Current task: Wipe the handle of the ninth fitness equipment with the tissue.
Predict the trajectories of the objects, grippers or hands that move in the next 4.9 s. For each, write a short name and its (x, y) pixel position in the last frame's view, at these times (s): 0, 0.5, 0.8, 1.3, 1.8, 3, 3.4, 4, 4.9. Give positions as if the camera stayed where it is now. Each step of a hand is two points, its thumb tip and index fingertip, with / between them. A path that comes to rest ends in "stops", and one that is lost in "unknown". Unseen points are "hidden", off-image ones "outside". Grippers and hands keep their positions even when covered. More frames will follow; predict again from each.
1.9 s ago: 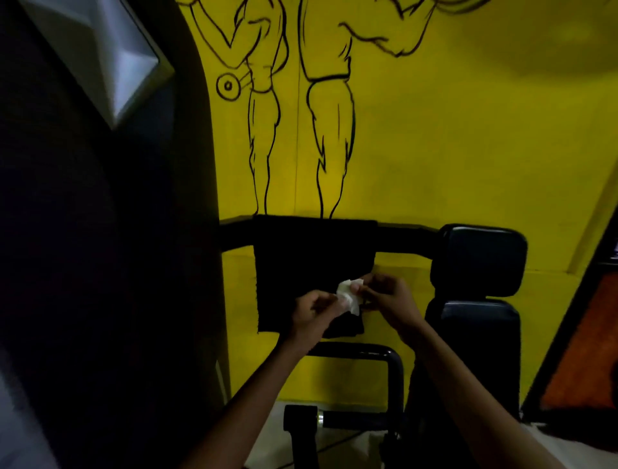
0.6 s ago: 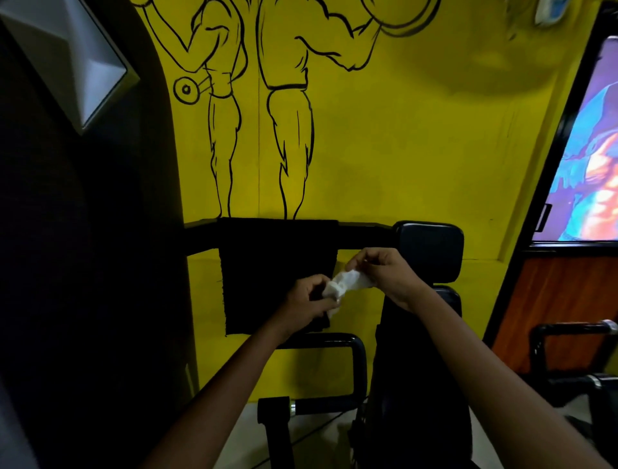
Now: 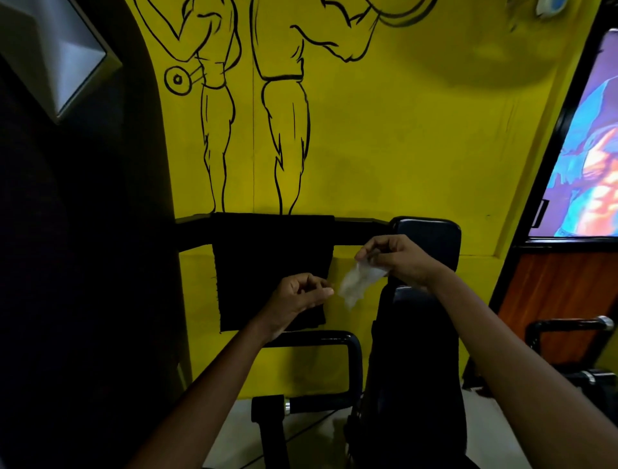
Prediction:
white tissue: (359, 280) (343, 295) (339, 283) (328, 296) (328, 287) (321, 282) (322, 280) (325, 281) (319, 283)
left hand: (332, 293)/(323, 295) (339, 294)/(341, 289) (325, 287)/(321, 283) (320, 281)/(323, 272) (315, 275)/(314, 278) (312, 281)/(307, 285) (310, 277)/(311, 277) (312, 285)/(316, 280) (315, 285)/(316, 283)
right hand: (369, 263)/(357, 263) (352, 266)/(346, 263) (352, 250)/(354, 244) (336, 284)/(332, 275) (331, 276)/(332, 275) (328, 280)/(330, 279) (333, 271)/(332, 272) (333, 267)/(336, 282) (326, 283)/(331, 275)

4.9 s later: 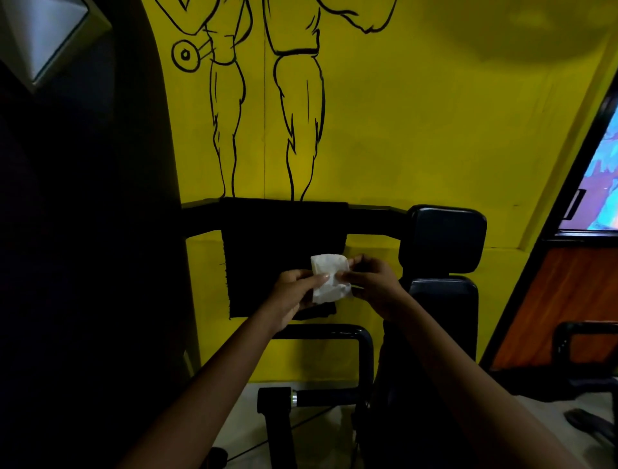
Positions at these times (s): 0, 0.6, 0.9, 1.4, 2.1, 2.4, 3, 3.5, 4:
white tissue: (330, 277) (333, 300) (330, 317) (378, 327) (363, 333) (368, 339) (363, 361) (362, 381) (359, 348)
left hand: (325, 278)/(327, 276) (311, 293)/(324, 297) (322, 327)/(325, 314) (293, 392)/(284, 384) (287, 404)/(279, 386) stops
right hand: (337, 277)/(343, 268) (350, 282)/(343, 290) (332, 323)/(335, 310) (377, 329)/(383, 331) (364, 350)/(367, 327) (366, 368)/(372, 338) (367, 390)/(355, 366) (374, 415)/(361, 404) (374, 355)/(361, 346)

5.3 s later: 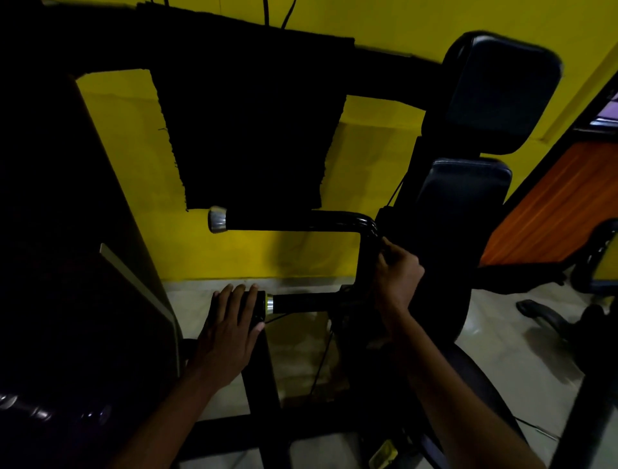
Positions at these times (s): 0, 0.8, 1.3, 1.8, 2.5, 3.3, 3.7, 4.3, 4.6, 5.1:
white tissue: hidden (377, 284) (380, 224) hidden hidden hidden hidden hidden (338, 294) hidden
right hand: (377, 252)/(386, 238) (375, 295)/(380, 283) (382, 228)/(389, 218) (342, 314)/(344, 290) (326, 309)/(318, 294) (311, 305)/(303, 294) (304, 301)/(297, 289) (269, 315)/(265, 306) (341, 331)/(339, 308) (327, 287)/(322, 284)

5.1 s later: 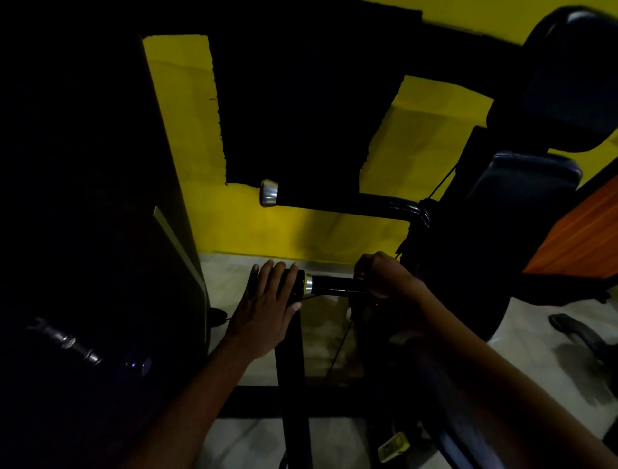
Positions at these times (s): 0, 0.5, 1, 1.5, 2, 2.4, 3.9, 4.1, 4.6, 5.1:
white tissue: hidden hidden hidden hidden hidden hidden (367, 305) (358, 300) (356, 303) (421, 256)
left hand: (297, 301)/(289, 267) (298, 302)/(290, 267) (297, 302)/(291, 266) (297, 302)/(289, 270) (296, 302)/(288, 270) (296, 303)/(290, 268) (295, 301)/(290, 267) (295, 302)/(290, 267) (295, 302)/(290, 267) (286, 321)/(287, 275)
right hand: (366, 274)/(360, 270) (366, 272)/(357, 275) (338, 267)/(334, 266) (325, 264)/(324, 262) (319, 258)/(314, 250) (365, 281)/(366, 272) (362, 309)/(364, 301) (350, 306)/(351, 298) (349, 308)/(351, 299) (422, 268)/(420, 252)

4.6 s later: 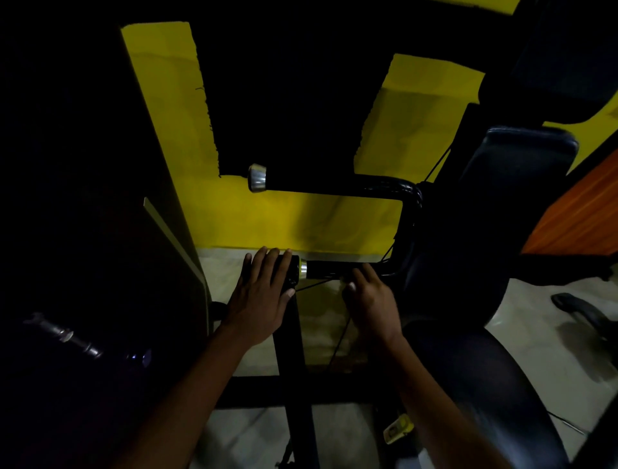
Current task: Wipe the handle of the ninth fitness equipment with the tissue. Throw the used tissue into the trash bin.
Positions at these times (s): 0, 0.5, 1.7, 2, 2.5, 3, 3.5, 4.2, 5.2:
white tissue: (351, 286) (414, 235) outside hidden hidden hidden hidden hidden hidden
left hand: (291, 287)/(284, 254) (282, 306)/(282, 261) outside unknown
right hand: (345, 291)/(347, 282) (416, 247)/(413, 231) unknown

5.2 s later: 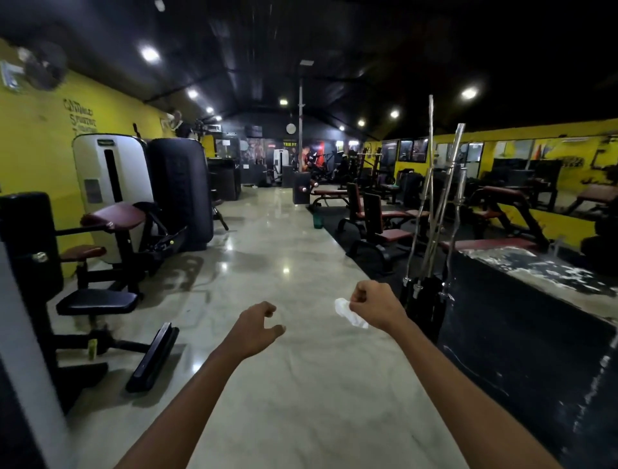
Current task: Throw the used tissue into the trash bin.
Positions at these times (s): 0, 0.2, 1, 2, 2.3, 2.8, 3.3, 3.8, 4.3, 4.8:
white tissue: (348, 311) (346, 269) (331, 215) (322, 190) (320, 190) (316, 185) stops
left hand: (287, 327)/(276, 309) (295, 278)/(287, 268) (307, 217)/(302, 214) (307, 194)/(304, 191) (306, 192)/(303, 190) (304, 187)/(302, 186) (303, 184)/(302, 183) (306, 182)/(305, 181) (308, 181)/(307, 180) (310, 184)/(309, 184)
right hand: (355, 304)/(355, 305) (351, 263)/(351, 264) (334, 213)/(334, 213) (324, 188)/(324, 189) (320, 187)/(321, 188) (317, 183)/(317, 184) stops

